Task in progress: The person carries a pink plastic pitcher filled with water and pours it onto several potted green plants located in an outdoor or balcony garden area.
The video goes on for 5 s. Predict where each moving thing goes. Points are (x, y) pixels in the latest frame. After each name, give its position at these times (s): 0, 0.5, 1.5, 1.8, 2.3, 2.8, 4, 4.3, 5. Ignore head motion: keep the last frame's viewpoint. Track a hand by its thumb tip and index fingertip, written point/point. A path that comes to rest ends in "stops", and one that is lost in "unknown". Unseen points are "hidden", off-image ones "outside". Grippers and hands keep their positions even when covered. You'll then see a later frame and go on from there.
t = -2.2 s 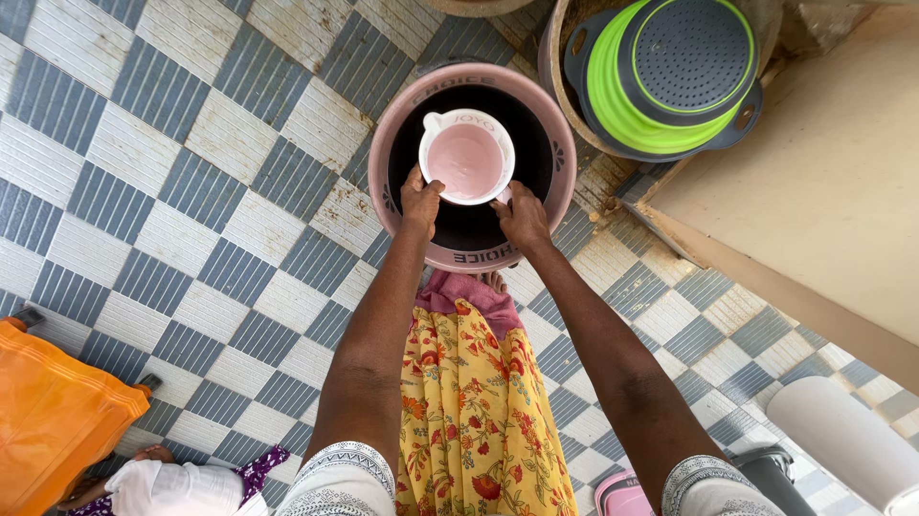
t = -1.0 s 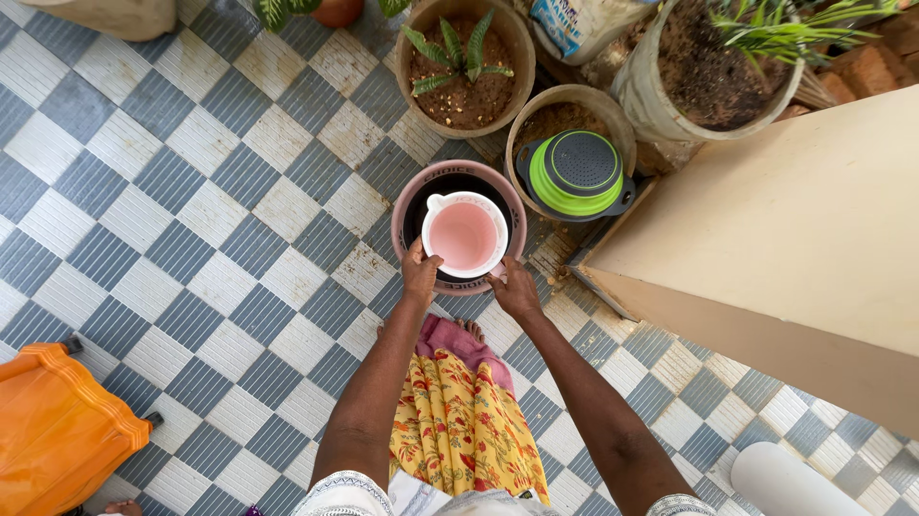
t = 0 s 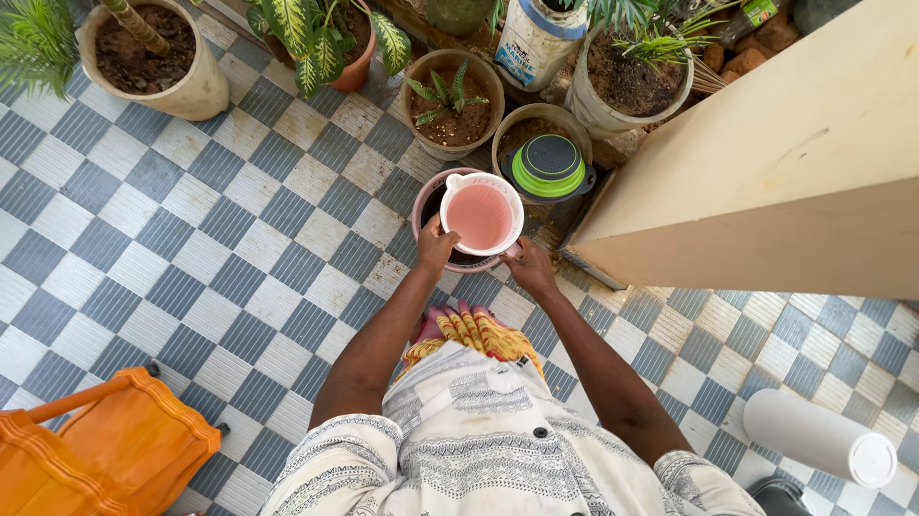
pink plastic pitcher with white rim: (481, 214) (472, 206) (444, 175) (448, 173) (451, 168) (456, 156) (472, 124) (476, 114) (453, 58)
left hand: (458, 237)/(454, 210) (447, 227)/(447, 204) (417, 194)/(420, 176) (421, 192)/(423, 175) (423, 188)/(426, 168) (429, 175)/(431, 159) (441, 144)/(443, 129) (446, 134)/(447, 118) (423, 81)/(426, 65)
right hand: (500, 258)/(512, 242) (489, 253)/(504, 239) (461, 226)/(478, 213) (461, 224)/(480, 212) (466, 218)/(483, 206) (472, 204)/(487, 192) (488, 174)/(503, 161) (494, 168)/(509, 154) (471, 109)/(482, 96)

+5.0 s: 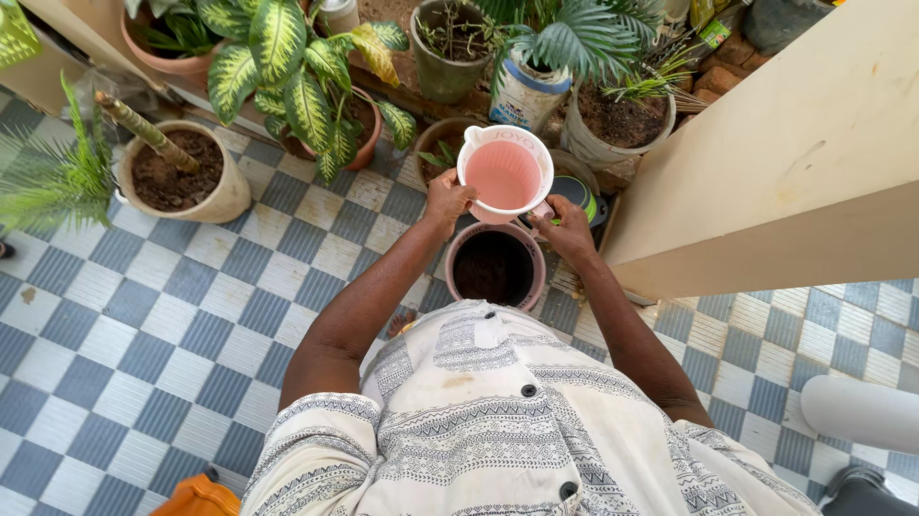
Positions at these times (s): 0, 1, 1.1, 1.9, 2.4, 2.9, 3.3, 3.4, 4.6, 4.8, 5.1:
pink plastic pitcher with white rim: (504, 172) (443, 95) (442, 89) (420, 35) outside outside outside (507, 0) outside outside outside
left hand: (476, 193)/(476, 177) (418, 117)/(419, 106) (416, 110)/(417, 97) (395, 58)/(397, 45) (403, 18)/(405, 4) outside (467, 5)/outside (478, 11)/(489, 1) outside outside outside
right hand: (530, 216)/(535, 201) (466, 137)/(476, 126) (466, 131)/(475, 118) (440, 76)/(450, 67) (448, 39)/(458, 28) (465, 16)/(478, 11) (493, 28)/(507, 26) (502, 38)/(517, 37) (534, 6)/(549, 6) outside outside

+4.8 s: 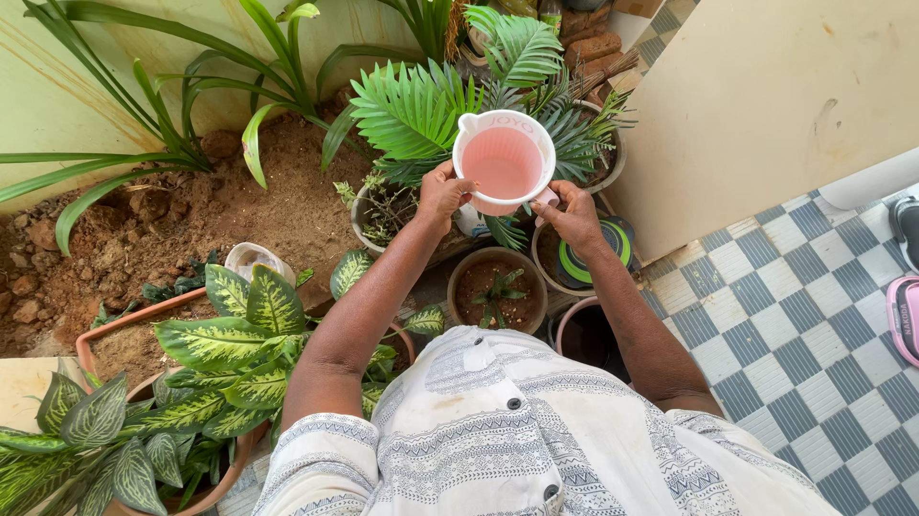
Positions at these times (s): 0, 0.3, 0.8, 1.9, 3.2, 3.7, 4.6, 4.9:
pink plastic pitcher with white rim: (504, 161) (513, 123) (517, 82) (476, 6) outside outside outside outside
left hand: (475, 185)/(474, 164) (484, 148)/(483, 133) (485, 104)/(485, 93) (449, 20)/(450, 18) outside outside outside outside
right hand: (535, 204)/(540, 190) (546, 166)/(549, 151) (545, 121)/(551, 110) (502, 35)/(513, 17) outside outside outside outside

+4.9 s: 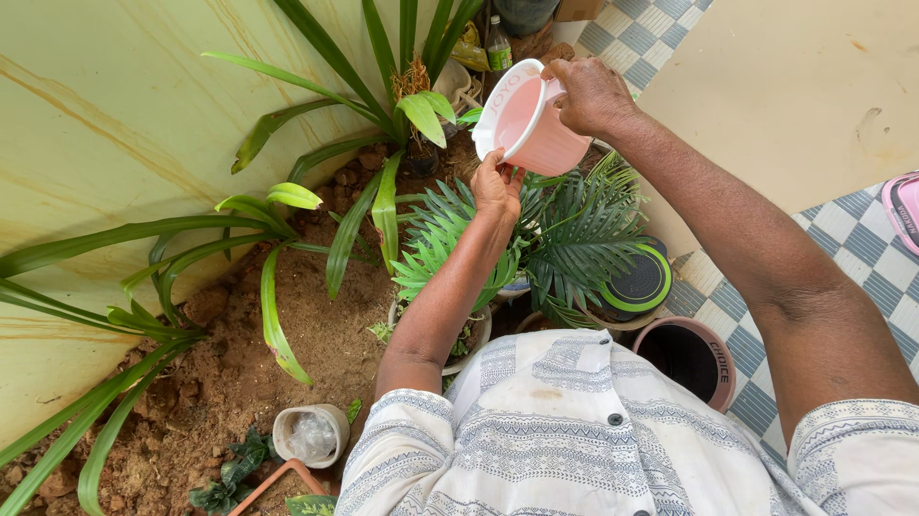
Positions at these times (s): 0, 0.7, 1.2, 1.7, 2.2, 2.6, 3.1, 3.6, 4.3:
right hand: (561, 105)/(549, 76) (560, 96)/(545, 66) (562, 90)/(543, 60) (564, 95)/(551, 64) (572, 100)/(563, 69) (568, 99)/(555, 66) (562, 94)/(543, 63) stops

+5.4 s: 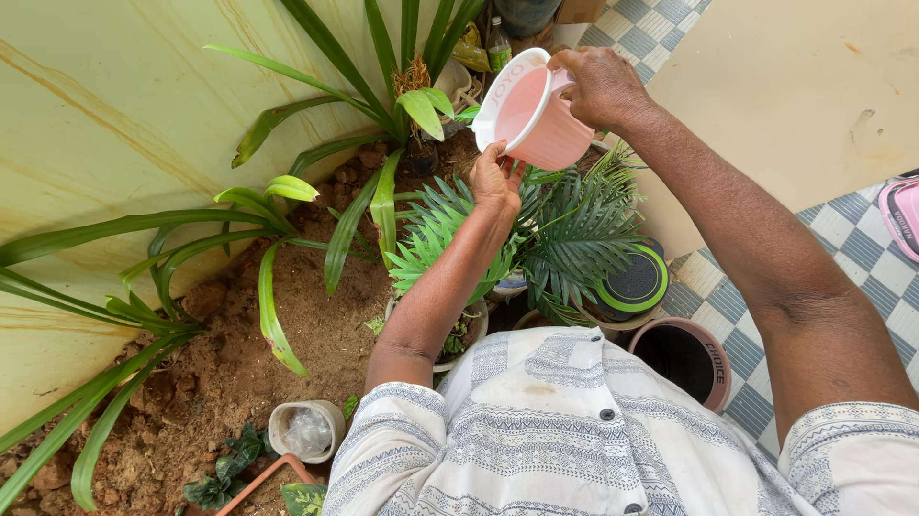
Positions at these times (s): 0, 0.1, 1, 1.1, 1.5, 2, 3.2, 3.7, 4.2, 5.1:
right hand: (564, 98)/(555, 66) (562, 97)/(553, 65) (555, 90)/(539, 59) (554, 90)/(538, 58) (560, 88)/(537, 58) (556, 90)/(538, 59) (554, 101)/(544, 68) (549, 99)/(537, 65) (548, 98)/(534, 65) (546, 97)/(529, 64)

